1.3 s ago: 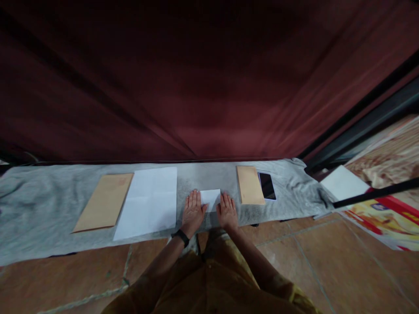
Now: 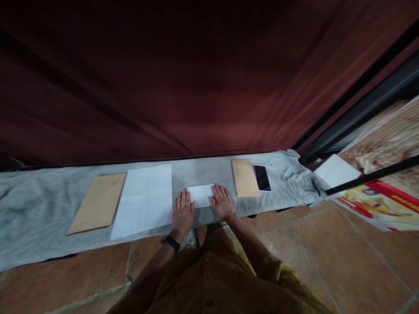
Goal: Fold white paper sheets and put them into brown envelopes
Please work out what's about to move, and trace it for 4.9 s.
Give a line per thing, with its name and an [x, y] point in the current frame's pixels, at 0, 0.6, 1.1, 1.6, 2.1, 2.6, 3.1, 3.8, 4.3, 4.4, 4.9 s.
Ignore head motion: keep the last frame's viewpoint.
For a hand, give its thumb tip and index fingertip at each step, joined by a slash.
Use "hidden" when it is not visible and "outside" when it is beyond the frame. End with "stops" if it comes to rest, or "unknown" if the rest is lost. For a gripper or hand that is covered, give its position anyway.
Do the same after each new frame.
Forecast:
left hand: [194, 205]/[190, 193] [198, 224]/[192, 209] [201, 224]/[197, 209] [200, 227]/[197, 210] [208, 219]/[208, 203] [207, 221]/[209, 205] [206, 219]/[206, 203] [197, 201]/[193, 189] [198, 201]/[193, 189] [197, 201]/[193, 188] [193, 199]/[187, 185]
right hand: [211, 198]/[213, 187] [211, 199]/[213, 187] [208, 201]/[209, 189] [206, 217]/[204, 205] [211, 217]/[209, 204] [212, 210]/[210, 200] [206, 203]/[205, 194] [209, 200]/[212, 189] [216, 190]/[214, 187] [216, 191]/[214, 189] [213, 193]/[210, 187]

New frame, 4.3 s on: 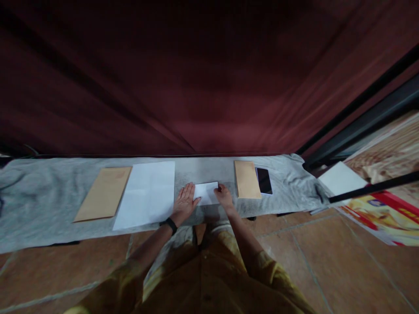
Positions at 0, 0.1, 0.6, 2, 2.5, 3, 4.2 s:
left hand: [199, 199]/[195, 186] [198, 199]/[195, 186] [195, 196]/[190, 183] [189, 201]/[196, 195] [202, 203]/[195, 190] [198, 211]/[190, 197] [200, 224]/[196, 207]
right hand: [217, 190]/[215, 186] [218, 190]/[216, 188] [214, 193]/[212, 186] [202, 203]/[200, 194] [210, 203]/[212, 191] [213, 203]/[216, 191] [198, 203]/[198, 192]

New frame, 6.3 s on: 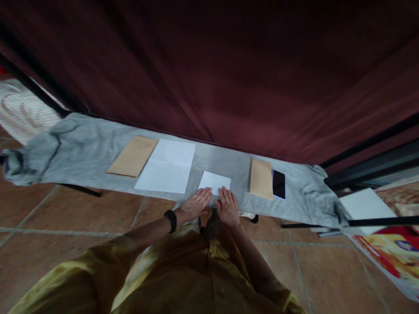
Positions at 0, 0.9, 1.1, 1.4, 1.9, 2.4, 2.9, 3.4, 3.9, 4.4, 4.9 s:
brown envelope: [134, 156] [134, 156] [134, 156] [134, 156] [134, 156] [134, 156] [131, 154] [148, 162] [165, 171] stops
left hand: [207, 212]/[212, 195] [208, 187]/[207, 180] unknown
right hand: [218, 202]/[220, 191] [223, 198]/[224, 188] [222, 199]/[224, 188] [224, 199]/[224, 188] [235, 185]/[233, 185] [234, 188]/[233, 187] stops

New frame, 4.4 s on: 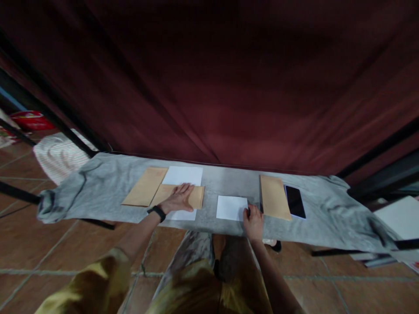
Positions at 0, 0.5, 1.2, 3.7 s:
right hand: [247, 211]/[245, 208] [247, 211]/[246, 207] [248, 210]/[248, 202] [196, 200]/[197, 199]

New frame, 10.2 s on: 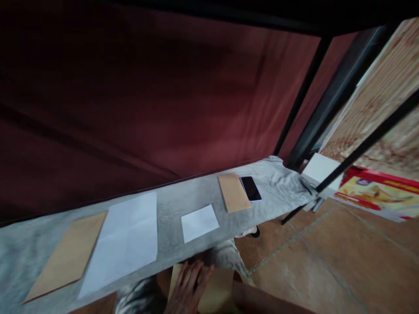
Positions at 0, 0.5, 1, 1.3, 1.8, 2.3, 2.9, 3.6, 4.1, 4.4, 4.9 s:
brown envelope: [202, 289] [190, 277] [182, 254] [164, 244] [151, 248] [150, 248] [146, 254] [149, 252] [149, 251] [157, 246] [166, 240]
left hand: [196, 301]/[210, 269] [186, 293]/[198, 252] [184, 265]/[191, 231] [169, 254]/[170, 223] [159, 255]/[153, 226] [158, 256]/[153, 228] [156, 260]/[148, 233] [161, 259]/[153, 230] [162, 259]/[157, 230] [168, 256]/[164, 226] [176, 251]/[173, 222]

